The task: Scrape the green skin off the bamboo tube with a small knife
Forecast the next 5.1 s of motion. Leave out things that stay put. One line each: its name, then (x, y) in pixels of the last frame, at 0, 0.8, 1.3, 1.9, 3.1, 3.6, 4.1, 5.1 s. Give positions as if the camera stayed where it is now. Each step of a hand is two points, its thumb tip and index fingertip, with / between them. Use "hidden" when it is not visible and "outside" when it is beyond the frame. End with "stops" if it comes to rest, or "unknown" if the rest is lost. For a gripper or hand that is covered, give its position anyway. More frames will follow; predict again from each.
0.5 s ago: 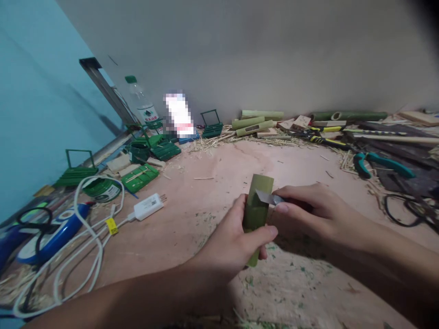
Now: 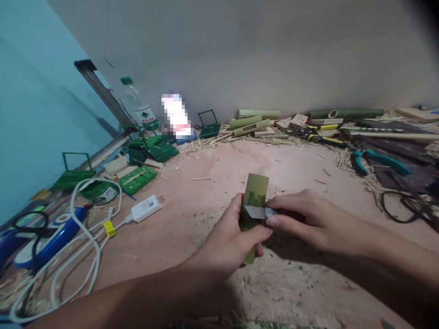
small knife: (269, 213) (266, 208) (282, 174) (278, 181) (267, 205) (284, 173) (267, 211) (266, 210)
left hand: (276, 227)/(263, 209) (272, 223)/(260, 208) (281, 230)/(267, 209) (271, 216)/(260, 205) (271, 220)/(259, 204) (271, 224)/(257, 209) (270, 222)/(259, 200) (273, 220)/(261, 205)
right hand: (266, 220)/(278, 231) (265, 214)/(270, 225) (277, 176)/(282, 191) (275, 185)/(276, 195) (266, 209)/(267, 219) (279, 177)/(282, 191) (264, 217)/(271, 228) (266, 217)/(270, 225)

